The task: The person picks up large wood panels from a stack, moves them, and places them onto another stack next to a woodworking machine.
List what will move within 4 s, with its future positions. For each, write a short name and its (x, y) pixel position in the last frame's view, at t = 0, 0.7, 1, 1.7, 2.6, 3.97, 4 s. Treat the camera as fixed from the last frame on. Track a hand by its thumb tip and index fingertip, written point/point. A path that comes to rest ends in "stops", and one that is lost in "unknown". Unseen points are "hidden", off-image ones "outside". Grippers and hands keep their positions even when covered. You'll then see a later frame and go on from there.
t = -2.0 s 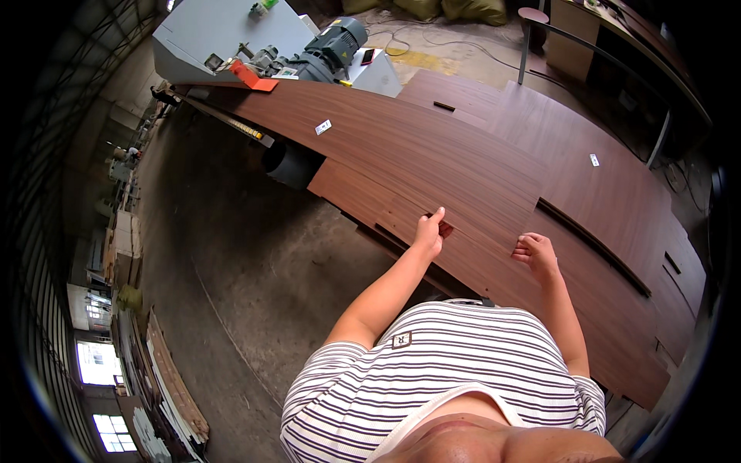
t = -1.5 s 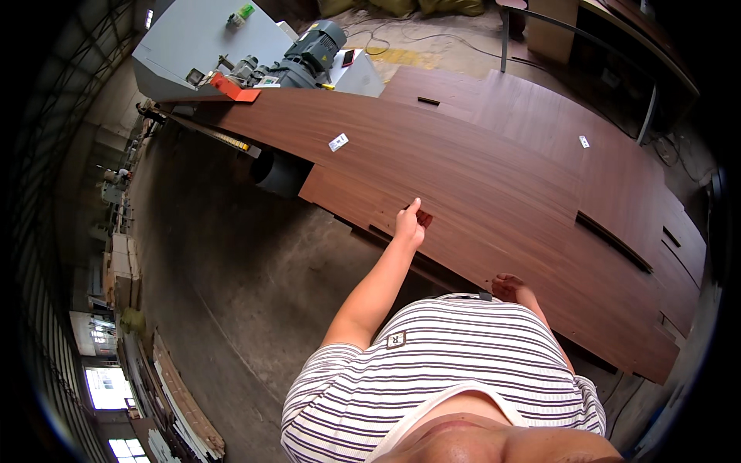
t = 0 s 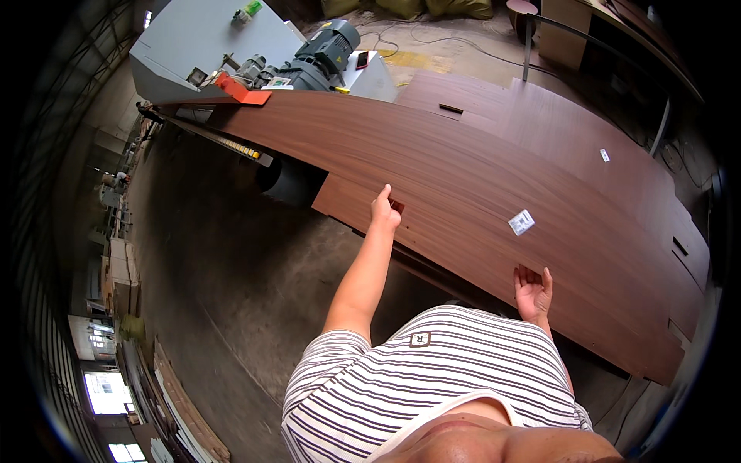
long wide brown wood panel: (399, 166) (454, 193) (490, 208) (541, 220) (606, 280) (589, 255) (587, 255)
left hand: (386, 185)/(392, 185) (404, 196)/(409, 199) (432, 211)/(439, 212) (372, 180)/(373, 186) (492, 263)/(469, 236) (488, 330)/(484, 329) (489, 333)/(485, 332)
right hand: (545, 270)/(537, 263) (569, 274)/(565, 269) (574, 283)/(570, 277) (629, 321)/(626, 314) (618, 336)/(614, 334) (567, 276)/(575, 260) (566, 274)/(574, 258)

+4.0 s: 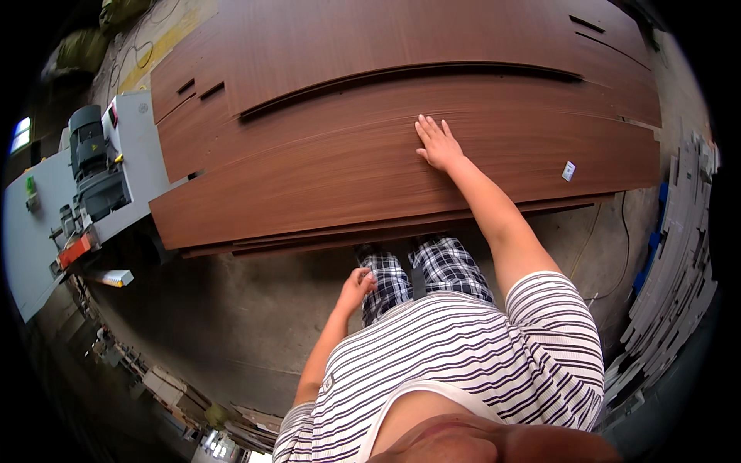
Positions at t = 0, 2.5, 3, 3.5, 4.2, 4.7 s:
long wide brown wood panel: (390, 169) (331, 176) stops
left hand: (368, 275)/(368, 270) (348, 331)/(353, 323) (349, 318)/(360, 314) (355, 317)/(361, 317) (345, 308)/(346, 306) (350, 308)/(351, 305)

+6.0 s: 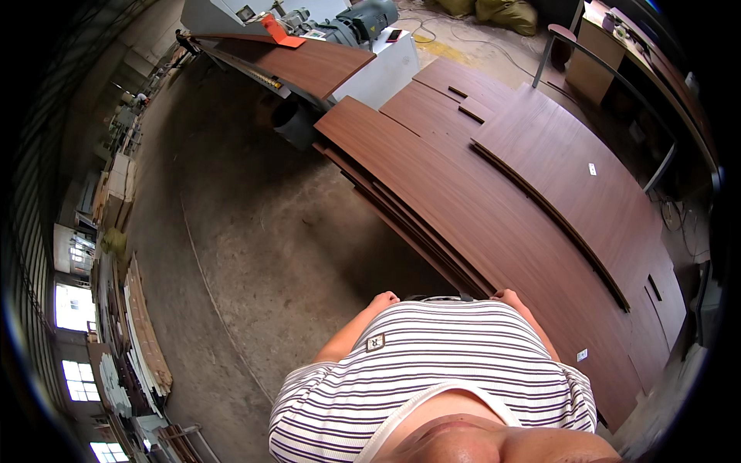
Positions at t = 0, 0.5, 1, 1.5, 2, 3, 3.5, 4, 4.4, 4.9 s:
long wide brown wood panel: (255, 54) (255, 54) (255, 54) (317, 63) (340, 70) (389, 99) (413, 118) (408, 124) (408, 126) (416, 130)
left hand: (400, 300)/(396, 301) (411, 285)/(411, 287) (378, 167)/(385, 172) (415, 152)/(416, 158) (453, 183)/(451, 186) (443, 190)/(445, 195) (443, 187)/(443, 191) (419, 161)/(422, 163) (401, 148)/(406, 149) (389, 140)/(395, 144)
right hand: (492, 299)/(495, 301) (508, 301)/(509, 301) (509, 300)/(509, 301) (496, 272)/(497, 277) (474, 173)/(468, 177) (554, 159)/(555, 167) (580, 186)/(581, 194) (485, 254)/(477, 262) (476, 248)/(470, 250) (473, 243)/(470, 241)

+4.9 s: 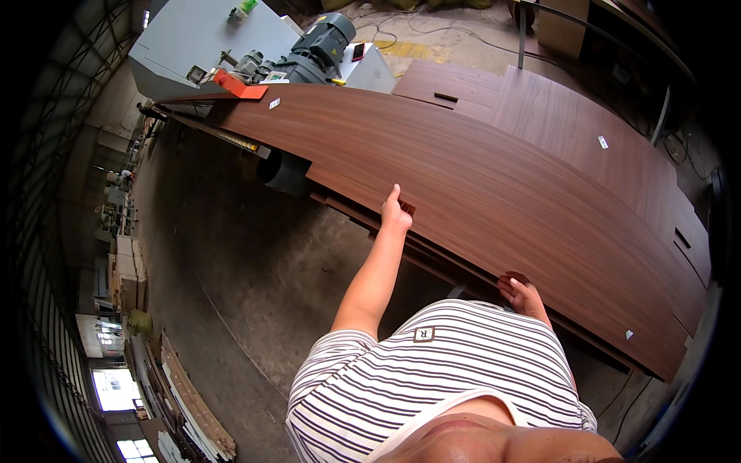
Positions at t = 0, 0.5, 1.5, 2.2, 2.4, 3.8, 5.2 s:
long wide brown wood panel: (423, 166) (440, 178) (496, 196) (544, 222) (560, 248) (566, 269) (540, 246)
left hand: (396, 185)/(402, 185) (391, 181)/(399, 181) (363, 174)/(367, 180) (448, 229)/(450, 231) (456, 234)/(456, 239) (478, 288)/(469, 305) (498, 324)/(495, 325)
right hand: (514, 281)/(509, 274) (544, 277)/(531, 267) (603, 296)/(600, 288) (639, 338)/(633, 335) (622, 350)/(616, 344) (625, 322)/(626, 325) (586, 313)/(589, 308)

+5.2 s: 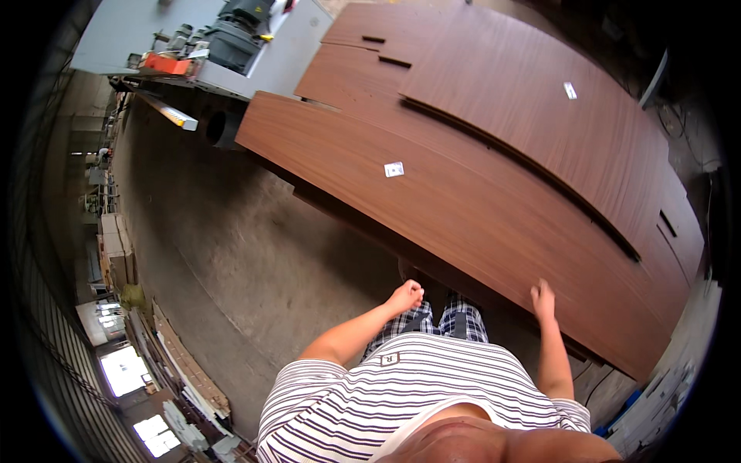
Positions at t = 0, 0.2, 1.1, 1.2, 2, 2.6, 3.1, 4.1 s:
left hand: (421, 290)/(419, 290) (401, 292)/(399, 292) (347, 287)/(348, 289) (350, 287)/(351, 289) (366, 286)/(366, 286) (372, 289)/(371, 287) stops
right hand: (534, 289)/(539, 283) (512, 327)/(515, 332) (487, 278)/(490, 280) (499, 276)/(502, 277) (490, 273)/(494, 272) (484, 280)/(487, 280) (489, 282)/(491, 282) (467, 214)/(469, 218)

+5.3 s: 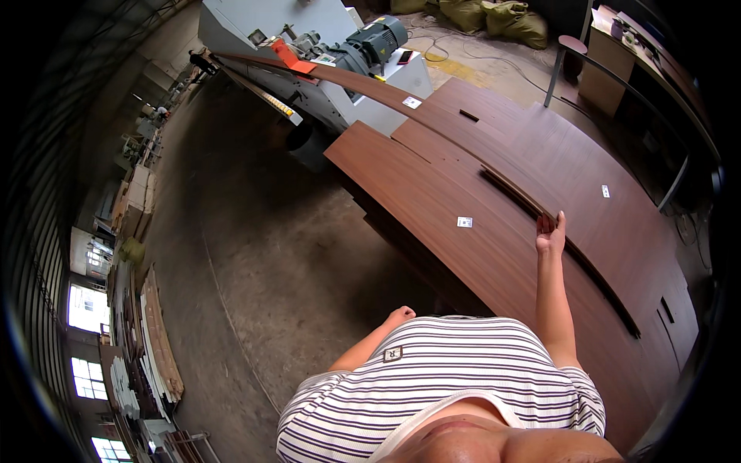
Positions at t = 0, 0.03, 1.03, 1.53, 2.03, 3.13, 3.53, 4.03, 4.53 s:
narrow brown wood strip: (403, 98) (405, 99) (477, 169) (540, 272) (565, 278) (575, 261) stops
left hand: (414, 314)/(413, 315) (414, 314)/(412, 315) (432, 171)/(447, 180) (499, 232)/(502, 234) (514, 275)/(510, 279) (436, 316)/(433, 316) (397, 332)/(396, 332) (416, 313)/(415, 313) (410, 318)/(408, 319)
right hand: (561, 213)/(556, 214) (561, 214)/(557, 215) (614, 319)/(610, 316) (616, 409)/(613, 407) (611, 335)/(607, 335) (543, 329)/(542, 329) (514, 301)/(514, 302) (507, 323)/(510, 320) (514, 333)/(518, 331)

